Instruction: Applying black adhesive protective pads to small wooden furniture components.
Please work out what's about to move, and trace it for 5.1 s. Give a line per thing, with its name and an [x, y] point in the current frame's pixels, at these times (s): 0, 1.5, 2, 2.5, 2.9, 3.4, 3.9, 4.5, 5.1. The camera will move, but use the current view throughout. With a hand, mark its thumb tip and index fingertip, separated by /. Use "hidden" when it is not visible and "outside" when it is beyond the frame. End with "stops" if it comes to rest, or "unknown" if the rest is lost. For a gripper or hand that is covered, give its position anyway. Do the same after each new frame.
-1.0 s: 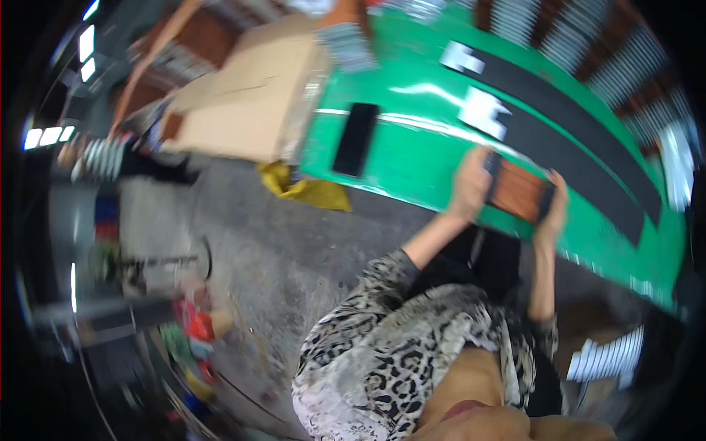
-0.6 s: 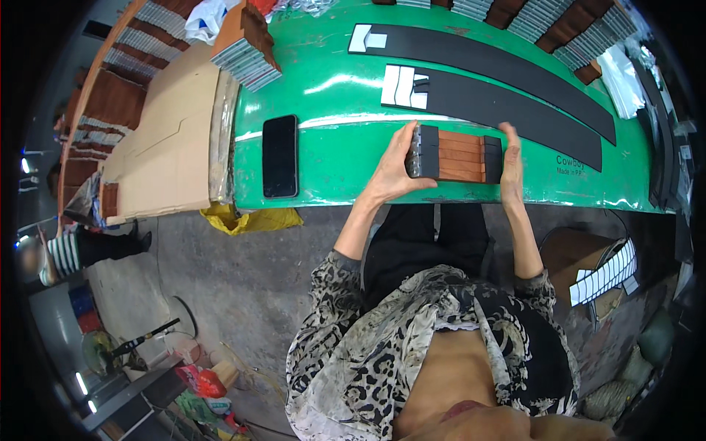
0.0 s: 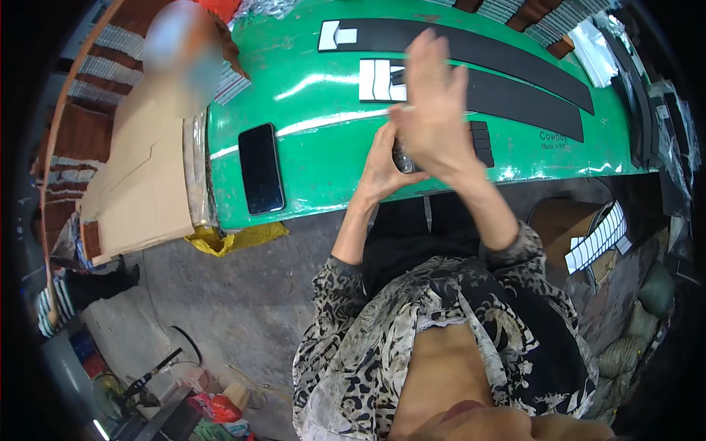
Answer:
stack of brown wooden components with black pads: [450, 148] [439, 145] [548, 145] [591, 138] [600, 55] [574, 28] [574, 30] [575, 41] [575, 41]
left hand: [421, 176]/[404, 129] [410, 177]/[381, 118] [526, 144]/[502, 102] [547, 96]/[530, 87] [515, 166]/[524, 143] [514, 168]/[524, 146] [521, 172]/[529, 149] [531, 165]/[539, 146] [390, 190]/[389, 174]
right hand: [378, 116]/[409, 57] [465, 177]/[472, 115] [568, 162]/[569, 124] [602, 172]/[583, 151] [602, 63]/[584, 64] [577, 25]/[566, 35] [577, 29]/[567, 42] [586, 60]/[582, 58] [493, 116]/[485, 115]

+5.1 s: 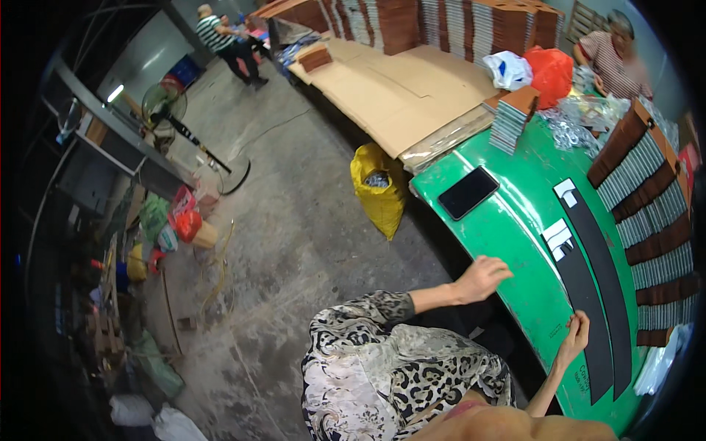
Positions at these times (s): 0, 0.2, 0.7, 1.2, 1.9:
left hand: [497, 285]/[509, 276] [445, 276]/[451, 264] [398, 235]/[400, 227] [334, 190]/[334, 186] [277, 132]/[278, 128]
right hand: [578, 317]/[575, 312] [578, 269]/[572, 262] [452, 235]/[446, 231] [376, 138]/[377, 122] [395, 163]/[397, 144]

